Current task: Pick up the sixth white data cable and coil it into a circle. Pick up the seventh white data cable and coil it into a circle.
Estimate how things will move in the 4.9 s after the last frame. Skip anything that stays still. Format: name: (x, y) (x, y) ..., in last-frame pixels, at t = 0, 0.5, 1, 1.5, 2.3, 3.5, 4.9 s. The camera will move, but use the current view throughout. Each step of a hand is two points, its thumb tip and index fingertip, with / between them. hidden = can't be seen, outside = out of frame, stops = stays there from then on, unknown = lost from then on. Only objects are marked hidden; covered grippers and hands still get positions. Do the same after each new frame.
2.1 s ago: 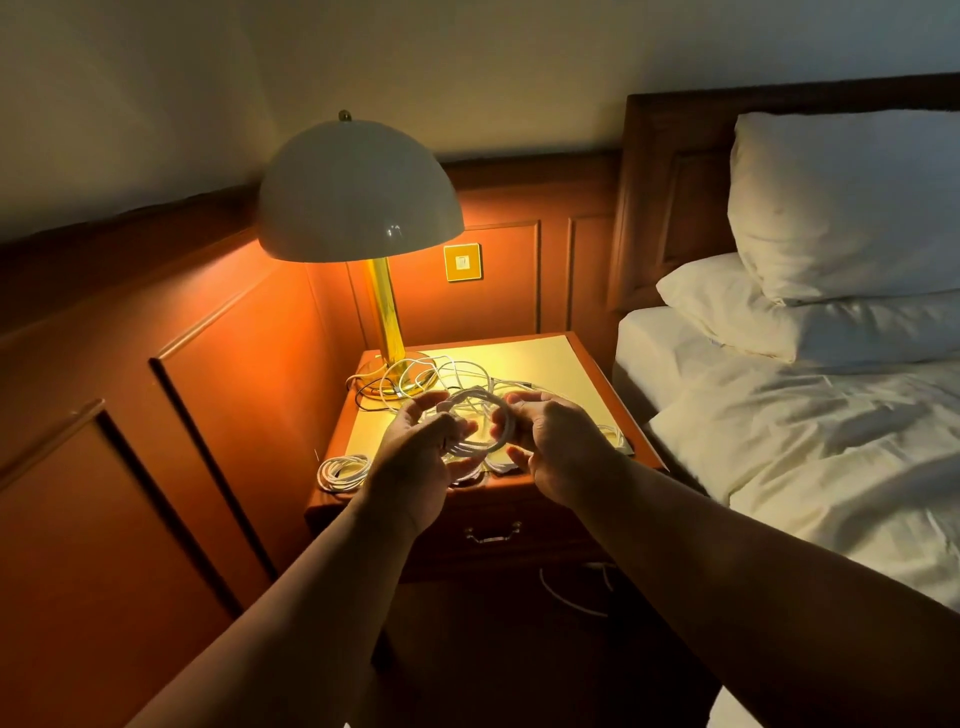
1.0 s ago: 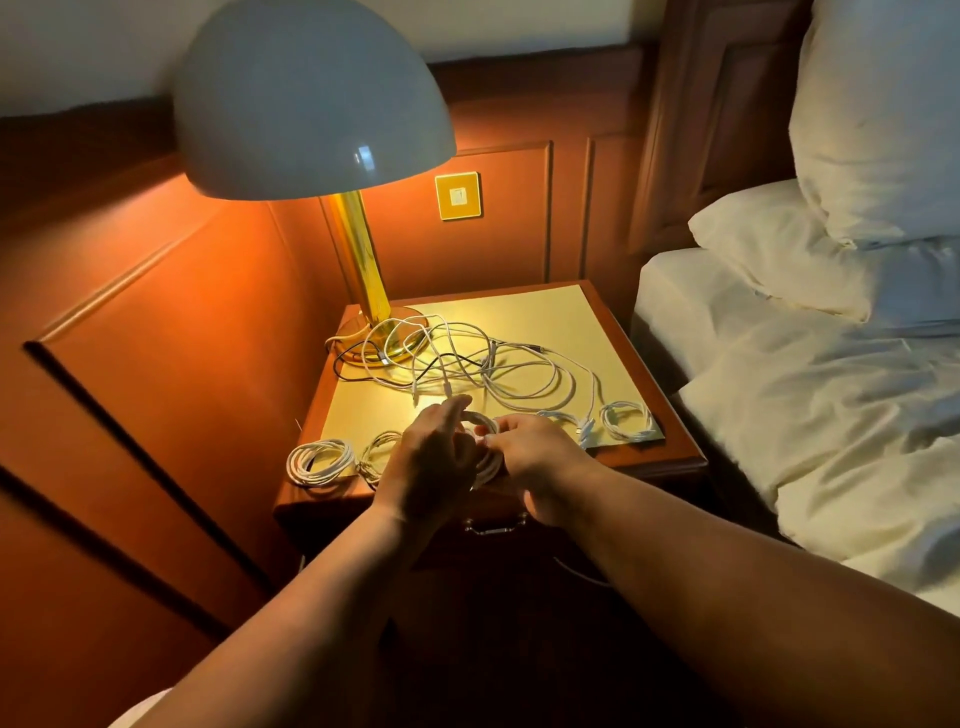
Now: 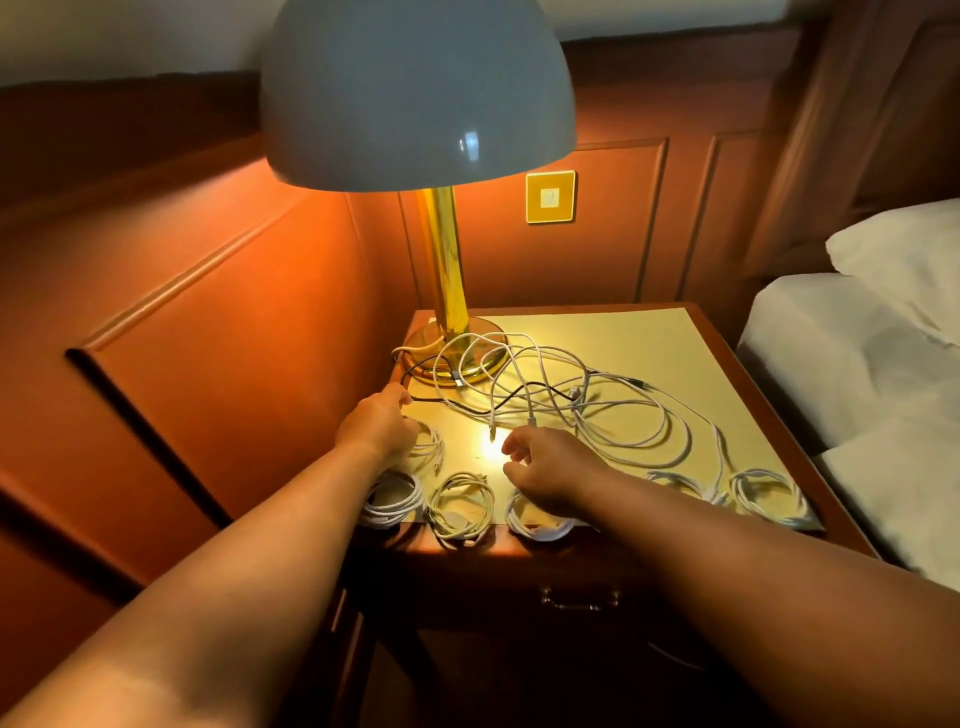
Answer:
coiled white data cable: (390, 498) (390, 498) (390, 498) (403, 502) (356, 473) (553, 432) (499, 545)
left hand: (407, 418)/(407, 399) (426, 422)/(413, 411) (408, 452)/(405, 451) (408, 528)/(414, 472) (341, 466)/(359, 466) (472, 537)/(483, 462) (553, 678)/(508, 552)
right hand: (502, 463)/(500, 445) (514, 458)/(504, 458) (514, 465)/(505, 465) (515, 467)/(505, 466) (413, 473)/(410, 451) (594, 426)/(567, 438) (528, 501)/(511, 502)

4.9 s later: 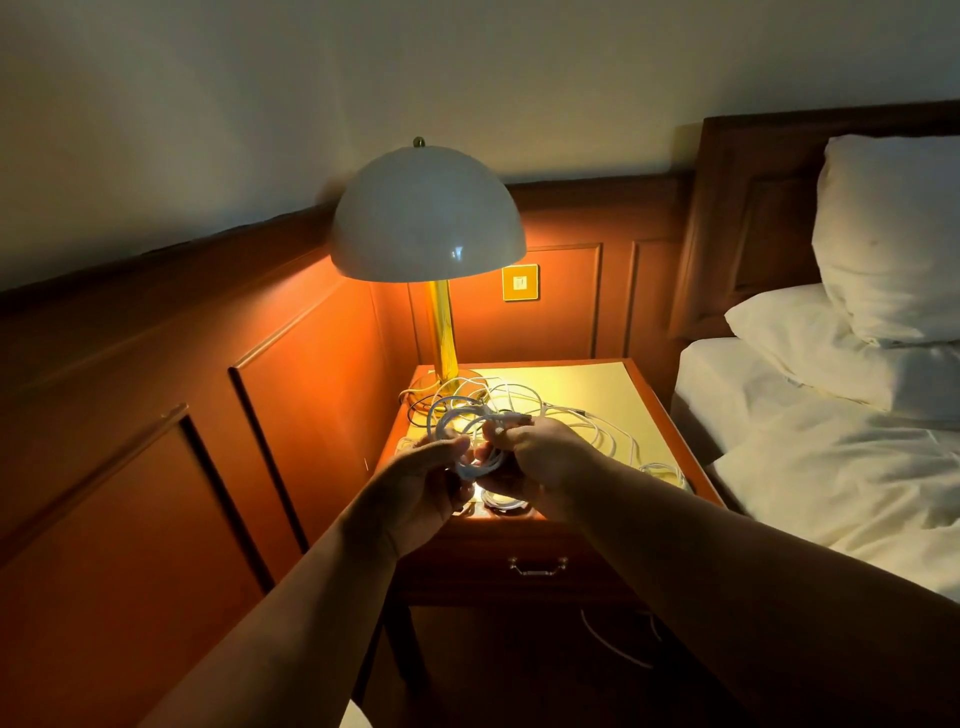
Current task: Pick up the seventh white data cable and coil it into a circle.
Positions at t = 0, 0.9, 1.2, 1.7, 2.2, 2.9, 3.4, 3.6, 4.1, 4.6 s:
coiled white data cable: (466, 437) (470, 431) (459, 443) (478, 437) (468, 441) (463, 431) (471, 424) (471, 421) (477, 426) (483, 423)
left hand: (481, 452)/(471, 444) (447, 414)/(452, 415) (431, 435)/(441, 434) (424, 420)/(438, 399) (443, 402)/(445, 402) (433, 388)/(433, 418) (455, 390)/(455, 404) (453, 386)/(448, 383) (452, 391)/(459, 401) (475, 402)/(465, 382)
right hand: (482, 428)/(475, 434) (481, 418)/(479, 434) (476, 446)/(473, 453) (493, 422)/(486, 440) (481, 429)/(480, 438) (479, 394)/(470, 422) (492, 411)/(483, 411) (498, 387)/(494, 404) (496, 388)/(497, 409) (505, 407)/(498, 413)

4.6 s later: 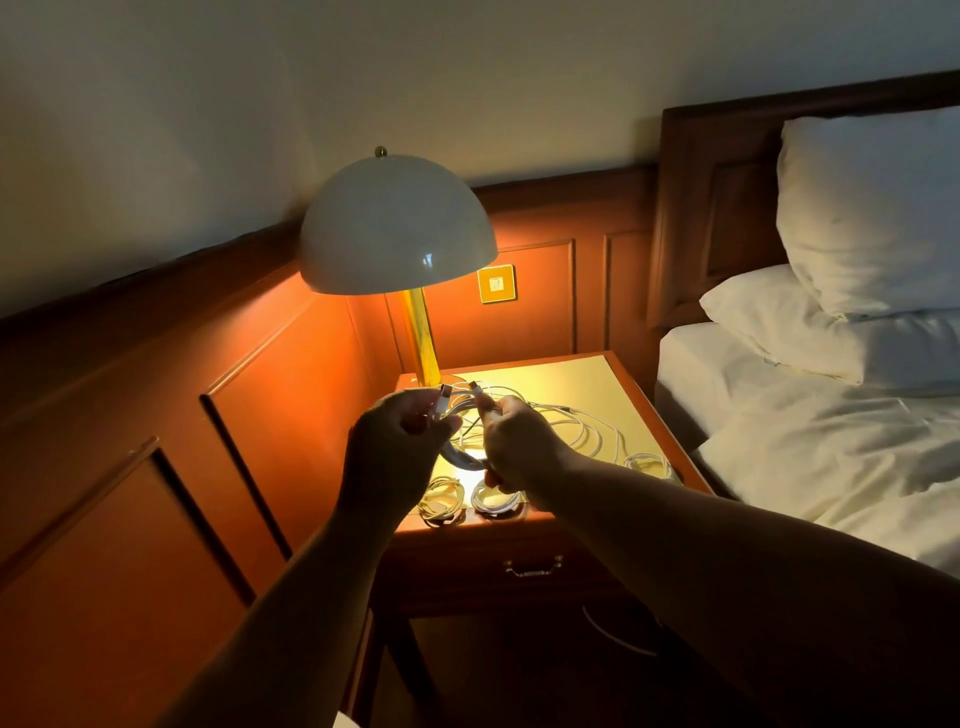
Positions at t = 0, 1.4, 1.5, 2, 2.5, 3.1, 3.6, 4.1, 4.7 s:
coiled white data cable: (462, 431) (398, 470) (389, 480) (392, 508) hidden hidden hidden hidden hidden
white data cable: hidden (493, 402) (493, 402) (493, 402) (493, 402) (509, 389) (508, 345) (519, 300) (567, 271)
left hand: (452, 410)/(442, 391) (391, 460)/(391, 447) (378, 467)/(382, 457) (385, 490)/(382, 487) (458, 437)/(457, 439) (494, 391)/(488, 368) (485, 412)/(475, 367) (497, 371)/(500, 365) (525, 401)/(540, 382)
right hand: (484, 412)/(477, 419) (404, 462)/(417, 459) (400, 466)/(416, 467) (449, 468)/(455, 467) (508, 430)/(510, 436) (523, 404)/(538, 380) (531, 351)/(523, 357) (549, 290)/(541, 301) (601, 253)/(582, 274)

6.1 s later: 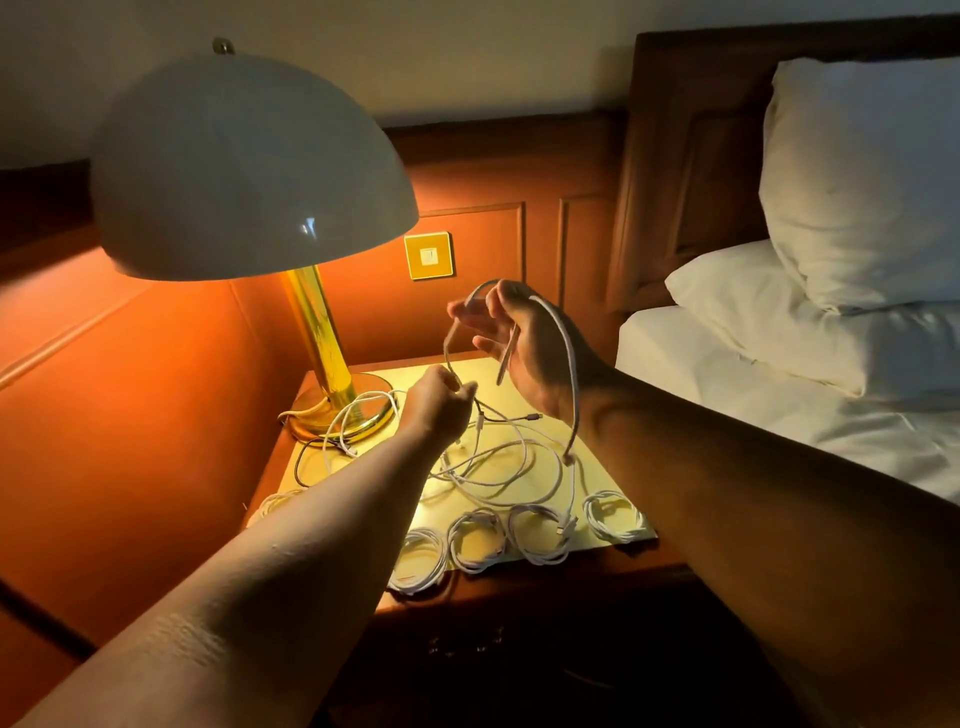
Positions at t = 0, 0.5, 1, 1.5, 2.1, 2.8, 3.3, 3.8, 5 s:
white data cable: (518, 297) (497, 376) (529, 304) (511, 347) (543, 309) (571, 311) (563, 340) (581, 343) outside
tangle of black and white cables: (477, 452) (477, 452) (477, 452) (466, 437) (476, 446) (474, 458) (468, 446) (469, 411) (432, 452)
left hand: (474, 380)/(460, 388) (488, 353)/(481, 329) (463, 367)/(464, 378) (476, 342)/(456, 318) (485, 388)/(462, 377) (467, 463)/(473, 437) (475, 454)/(479, 430) (484, 414)/(479, 404) (403, 524)/(460, 505)
right hand: (499, 285)/(487, 314) (463, 392)/(482, 369) (508, 286)/(483, 299) (500, 345)/(512, 327) (529, 283)/(520, 307) (543, 285)/(537, 302) (531, 324)/(531, 351) (550, 325)/(551, 354) (495, 704)/outside

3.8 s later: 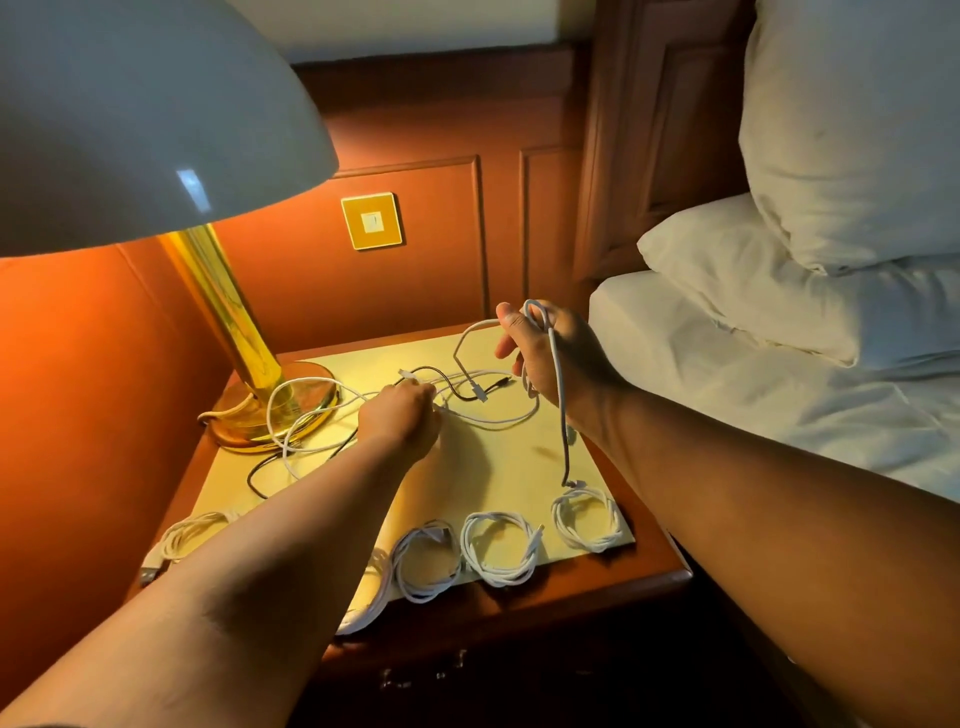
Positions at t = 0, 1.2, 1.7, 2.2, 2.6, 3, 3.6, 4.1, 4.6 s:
white data cable: (542, 321) outside outside outside outside outside outside (460, 725) outside
tangle of black and white cables: (422, 401) (369, 456) stops
left hand: (438, 405)/(433, 393) (176, 718)/(297, 660) outside outside (413, 727)/outside outside outside outside outside
right hand: (504, 301)/(506, 337) outside outside outside (415, 600)/(350, 654) (392, 699)/outside outside (427, 653)/(388, 626) (406, 713)/outside

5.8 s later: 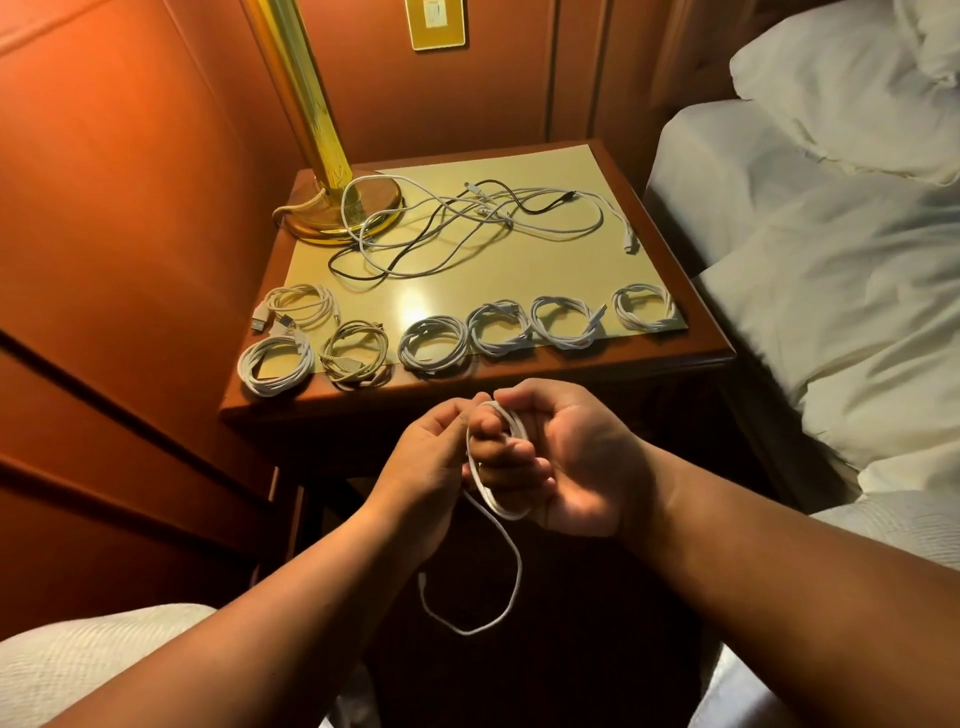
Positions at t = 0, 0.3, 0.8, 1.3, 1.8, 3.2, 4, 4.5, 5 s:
white data cable: (497, 458) (504, 423) (488, 442) (515, 429) (499, 430) (509, 455) (485, 408) (512, 425) (501, 417)
left hand: (490, 402)/(503, 423) (509, 423)/(513, 436) (506, 446)/(501, 446) (501, 420)/(527, 419) (489, 414)/(508, 439) (507, 420)/(468, 433) (456, 375)/(452, 427) (456, 379)/(460, 380) (495, 406)/(482, 364)
right hand: (488, 395)/(488, 429) (505, 354)/(484, 395) (487, 406)/(528, 474) (511, 392)/(531, 441) (493, 386)/(509, 433) (503, 358)/(498, 436) (506, 360)/(473, 372) (515, 366)/(503, 380) (517, 365)/(500, 373)

